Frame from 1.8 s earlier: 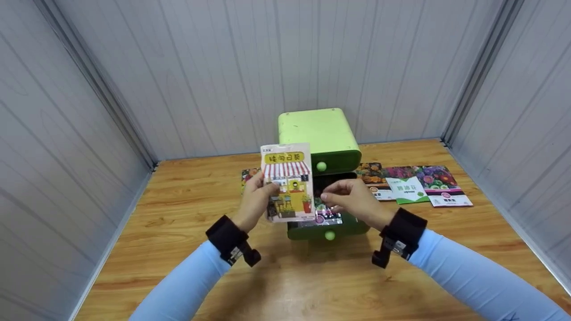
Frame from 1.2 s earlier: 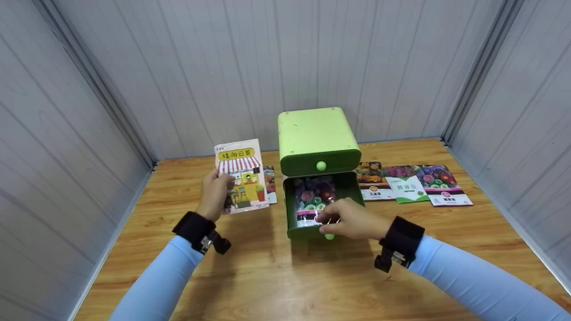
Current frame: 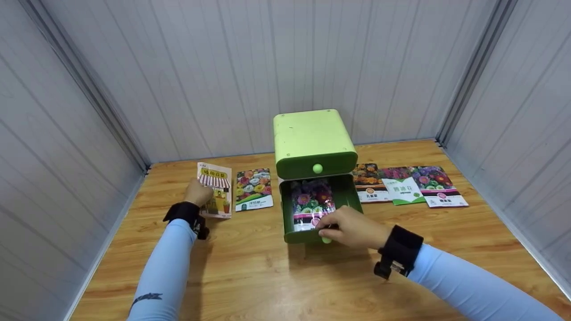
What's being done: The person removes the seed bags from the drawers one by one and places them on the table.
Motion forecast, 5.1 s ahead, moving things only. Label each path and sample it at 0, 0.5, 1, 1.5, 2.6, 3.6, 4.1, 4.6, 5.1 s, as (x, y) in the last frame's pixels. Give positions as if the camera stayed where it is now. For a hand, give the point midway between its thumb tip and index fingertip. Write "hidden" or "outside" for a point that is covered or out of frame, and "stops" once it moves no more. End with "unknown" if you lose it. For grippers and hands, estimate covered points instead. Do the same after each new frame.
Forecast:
left hand: (205, 188) (207, 190) (207, 195) (207, 200) (237, 176) (280, 157) stops
right hand: (315, 232) (315, 232) (315, 232) (315, 232) (319, 202) (316, 209) (315, 209) (317, 202) (321, 193)

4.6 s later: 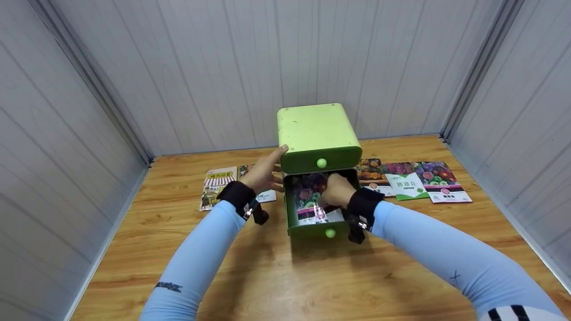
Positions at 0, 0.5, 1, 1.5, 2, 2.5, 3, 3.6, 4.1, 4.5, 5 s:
purple flower seed packet: (316, 200) (320, 197) (325, 192) (327, 200) (325, 208) (320, 198) (313, 190) (285, 182) (249, 174) (216, 173) (189, 179)
left hand: (286, 152) (285, 152) (285, 153) (284, 153) (275, 162) (300, 188) (300, 185) (271, 178) (235, 170) (203, 168) (173, 178)
right hand: (320, 197) (324, 188) (327, 189) (328, 199) (324, 201) (321, 187) (316, 183) (311, 195) (312, 213) (312, 223) (315, 226)

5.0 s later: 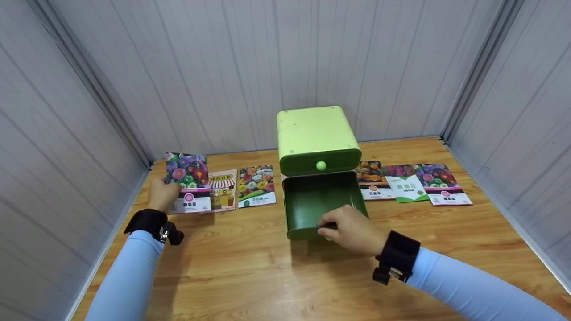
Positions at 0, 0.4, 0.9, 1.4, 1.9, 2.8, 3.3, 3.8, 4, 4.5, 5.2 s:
purple flower seed packet: (188, 183) (178, 189) (181, 191) (185, 198) (184, 198) (180, 201) stops
left hand: (172, 181) (161, 187) (165, 188) (171, 202) (171, 208) (200, 164) (254, 147) (282, 148) (288, 148) stops
right hand: (315, 229) (315, 229) (315, 229) (315, 229) (315, 229) (317, 224) (324, 235) (328, 248) (329, 248) (328, 244) (327, 236)

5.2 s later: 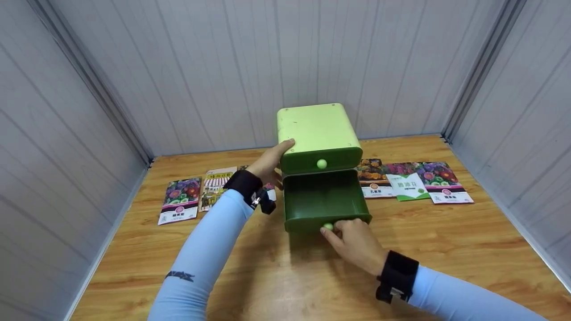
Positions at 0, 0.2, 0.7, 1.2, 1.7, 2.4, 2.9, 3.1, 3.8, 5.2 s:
green drawer with round knob: (326, 202) (325, 200) (324, 194) (323, 190) (322, 186) (321, 181) stops
right hand: (327, 235) (326, 227) (325, 215) (324, 204) (319, 197) (319, 189) (317, 191) (317, 194) (319, 204) (321, 211)

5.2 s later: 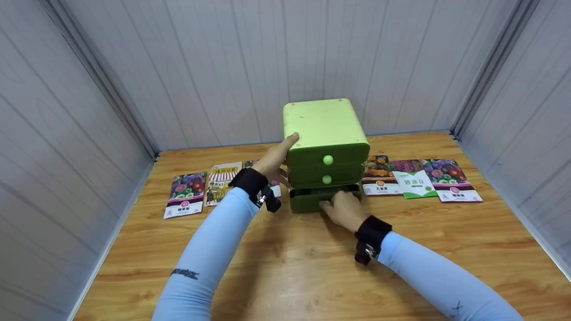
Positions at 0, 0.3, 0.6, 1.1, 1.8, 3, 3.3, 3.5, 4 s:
green drawer with round knob: (326, 198) (327, 200) (328, 202) (329, 207) (330, 213) stops
right hand: (326, 207) (328, 211) (328, 217) (331, 226) (333, 241) (332, 227) (328, 209) (325, 206) (327, 212)

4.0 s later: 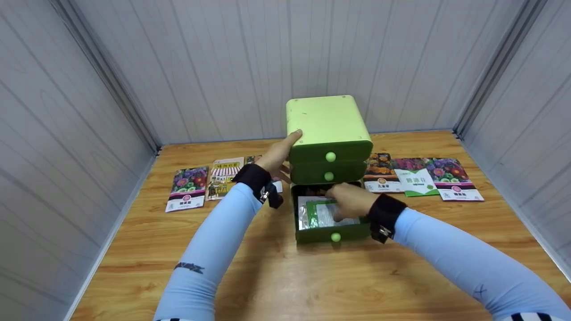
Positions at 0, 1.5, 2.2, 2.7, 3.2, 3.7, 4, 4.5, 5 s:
green seed packet with white text panel: (330, 213) (328, 213) (329, 214) (332, 213) (336, 205) (335, 197) stops
left hand: (295, 138) (296, 139) (295, 137) (294, 133) (281, 135) (293, 166) (306, 176) (323, 181) (321, 184)
right hand: (328, 209) (329, 205) (333, 215) (340, 215) (342, 205) (334, 200) (333, 197) (327, 194) (331, 191)

